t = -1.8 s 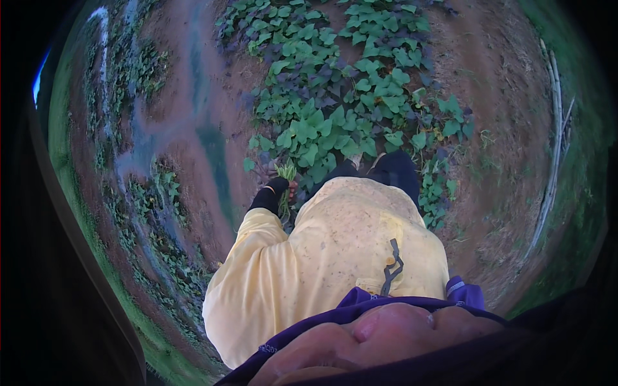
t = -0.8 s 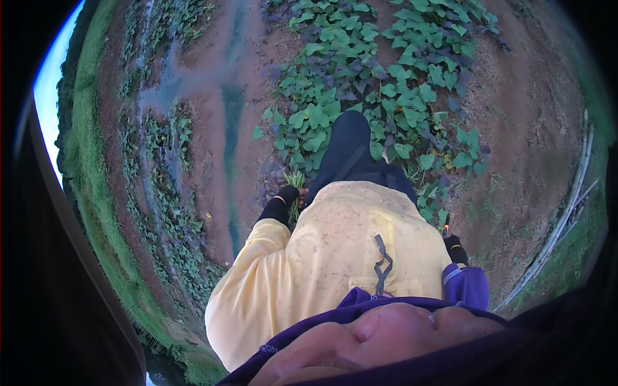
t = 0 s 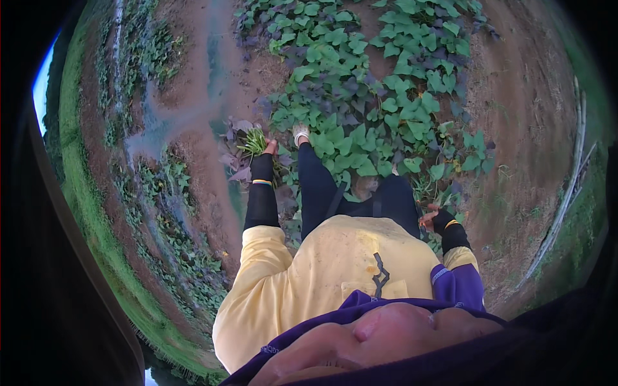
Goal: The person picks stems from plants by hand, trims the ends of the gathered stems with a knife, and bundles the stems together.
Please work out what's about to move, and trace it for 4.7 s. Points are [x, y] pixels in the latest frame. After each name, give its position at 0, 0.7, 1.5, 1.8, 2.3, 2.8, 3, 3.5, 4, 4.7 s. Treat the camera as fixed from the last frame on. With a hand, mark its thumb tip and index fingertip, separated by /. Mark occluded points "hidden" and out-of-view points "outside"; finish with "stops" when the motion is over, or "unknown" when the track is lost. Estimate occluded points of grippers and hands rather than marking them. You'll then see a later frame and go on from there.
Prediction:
bundle of green stems with purple leaves: [255, 148] [329, 130] [326, 133] [337, 137] [342, 138] [343, 139] [344, 139] [329, 134] [305, 135] [311, 141]
knife with black and orange handle: [425, 222] [353, 105] [355, 105] [358, 108] [372, 130] [354, 146] [369, 127] [340, 112] [304, 133] [326, 110]
left hand: [275, 143]/[273, 146] [338, 126]/[339, 127] [329, 129]/[332, 124] [339, 136]/[342, 130] [347, 133]/[349, 131] [349, 137]/[353, 136] [350, 138]/[354, 138] [330, 127]/[333, 123] [310, 127]/[315, 128] [306, 135]/[306, 133]
right hand: [424, 212]/[425, 207] [348, 111]/[350, 107] [356, 110]/[359, 105] [351, 113]/[352, 114] [368, 136]/[370, 130] [355, 150]/[353, 144] [359, 130]/[360, 129] [335, 119]/[337, 119] [310, 134]/[306, 127] [326, 115]/[328, 109]

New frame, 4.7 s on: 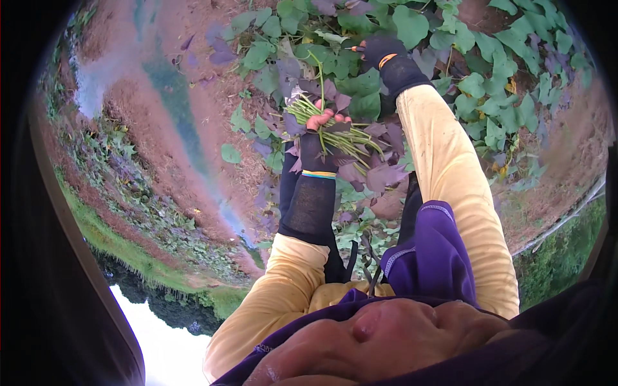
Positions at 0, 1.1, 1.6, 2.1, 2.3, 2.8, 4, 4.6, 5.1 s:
bundle of green stems with purple leaves: [333, 130] [398, 140] [409, 138] [403, 115] [394, 115] [379, 129] [397, 124] [441, 191] [519, 298]
knife with black and orange handle: [355, 49] [449, 125] [444, 71] [400, 181] [455, 135] [440, 78] [421, 132] [473, 193] [537, 259]
left hand: [322, 115]/[323, 109] [410, 132]/[414, 120] [412, 128]/[421, 118] [420, 121]/[415, 109] [405, 125]/[404, 103] [392, 130]/[394, 110] [404, 112]/[417, 112] [449, 185]/[456, 175] [525, 297]/[528, 285]
right hand: [356, 60]/[360, 47] [435, 127]/[436, 123] [443, 77]/[449, 73] [399, 187]/[402, 165] [441, 139]/[447, 122] [440, 86]/[442, 78] [414, 135]/[417, 127] [462, 190]/[466, 183] [533, 267]/[528, 259]

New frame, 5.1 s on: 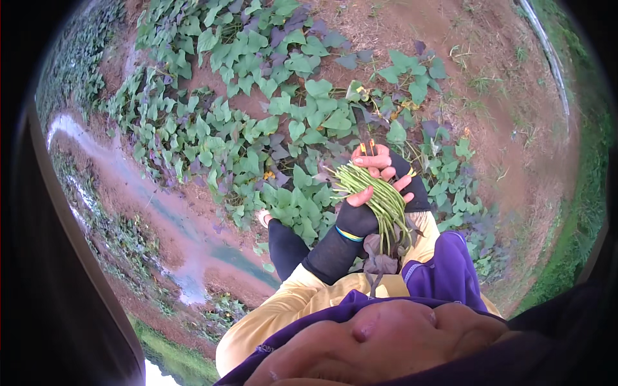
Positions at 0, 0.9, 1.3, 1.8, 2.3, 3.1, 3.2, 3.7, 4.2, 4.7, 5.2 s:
bundle of green stems with purple leaves: [375, 196] [250, 115] [241, 78] [239, 106] [233, 112] [209, 92] [207, 89] [200, 61] [220, 71] [199, 87] [187, 114]
knife with black and orange handle: [367, 146] outside [258, 61] [269, 42] [260, 54] [220, 66] [223, 53] outside [236, 21] [266, 18] [171, 68]
left hand: [369, 189]/[375, 175] [244, 100]/[248, 102] [246, 66]/[252, 68] [242, 105]/[251, 93] [235, 110]/[241, 96] [211, 88]/[213, 80] [207, 82]/[212, 76] [199, 53]/[203, 51] [222, 62]/[227, 57] [199, 83]/[202, 75] [182, 111]/[189, 102]
right hand: [357, 161]/[358, 161] outside [250, 66]/[250, 55] [263, 49]/[271, 41] [248, 60]/[258, 64] [213, 72]/[217, 71] [214, 62]/[218, 64] outside [230, 30]/[238, 24] [260, 31]/[266, 29] [167, 81]/[172, 78]

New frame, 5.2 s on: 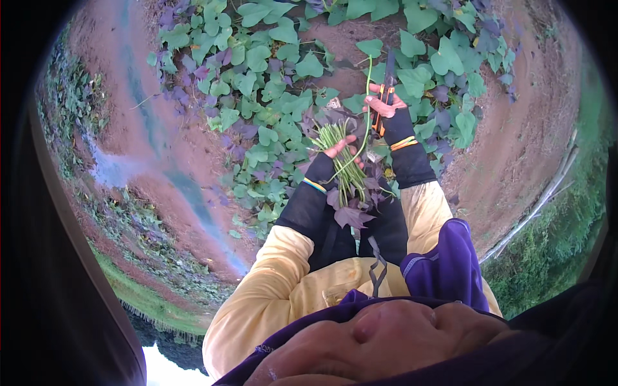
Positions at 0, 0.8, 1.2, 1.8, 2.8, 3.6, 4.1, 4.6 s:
bundle of green stems with purple leaves: [340, 154] [299, 130] [284, 107] [285, 68] [304, 37] [302, 87] [267, 81] [264, 95]
knife with black and orange handle: [387, 90] [305, 88] [304, 71] [351, 20] [399, 9] outside [283, 59] [258, 54]
left hand: [340, 144]/[350, 137] [304, 119]/[303, 110] [287, 101]/[290, 81] [295, 56]/[295, 53] [303, 30]/[310, 22] [293, 70]/[307, 63] [258, 70]/[263, 55] [256, 82]/[269, 68]
right hand: [369, 98]/[369, 88] [297, 105]/[301, 95] [307, 90]/[303, 88] [354, 26]/[355, 21] [394, 15]/[397, 11] outside [293, 59]/[272, 54] [251, 71]/[254, 65]

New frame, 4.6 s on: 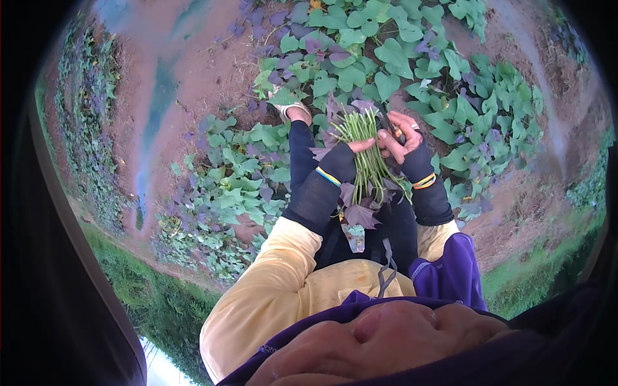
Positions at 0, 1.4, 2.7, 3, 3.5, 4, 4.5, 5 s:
bundle of green stems with purple leaves: [364, 150] [278, 93] [259, 97] [263, 93] [236, 87] [254, 86] [298, 74] [297, 84]
knife with black and orange handle: [396, 131] [264, 112] [271, 47] [283, 77] [272, 57] [268, 68] [265, 80] outside
left hand: [372, 140]/[383, 136] [276, 80]/[288, 80] [257, 87]/[260, 82] [260, 86]/[264, 74] [233, 83]/[241, 66] [254, 74]/[259, 72] [302, 74]/[310, 68] [310, 83]/[307, 71]
right hand: [381, 135]/[383, 128] [261, 116]/[266, 108] [272, 50]/[264, 46] [280, 87]/[280, 81] [270, 69]/[269, 69] outside [262, 88]/[256, 83] outside

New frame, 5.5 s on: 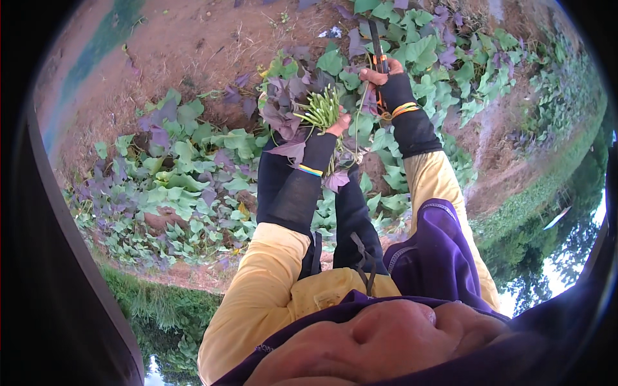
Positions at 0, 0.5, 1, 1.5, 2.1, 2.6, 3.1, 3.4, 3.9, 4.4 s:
bundle of green stems with purple leaves: [323, 119] [318, 111] [291, 109] [252, 109] [265, 107] [311, 158] [404, 219] [428, 243] [436, 269] [453, 194]
knife with black and orange handle: [380, 60] [356, 111] [311, 60] [187, 43] [341, 33] [380, 128] [431, 223] [412, 242] [440, 252] [448, 131]
left hand: [347, 119]/[342, 108] [317, 99]/[325, 86] [288, 106]/[300, 79] [247, 89]/[252, 87] [276, 108]/[283, 97] [325, 171]/[330, 161] [409, 221]/[409, 210] [429, 249]/[431, 232] [436, 273]/[437, 263] [463, 185]/[462, 178]
right hand: [365, 70]/[370, 68] [359, 118]/[347, 106] [297, 68]/[299, 74] [195, 45]/[200, 37] [325, 45]/[335, 42] [373, 129]/[367, 129] [427, 224]/[435, 219] [408, 244]/[418, 238] [440, 254]/[438, 251] [440, 136]/[454, 134]

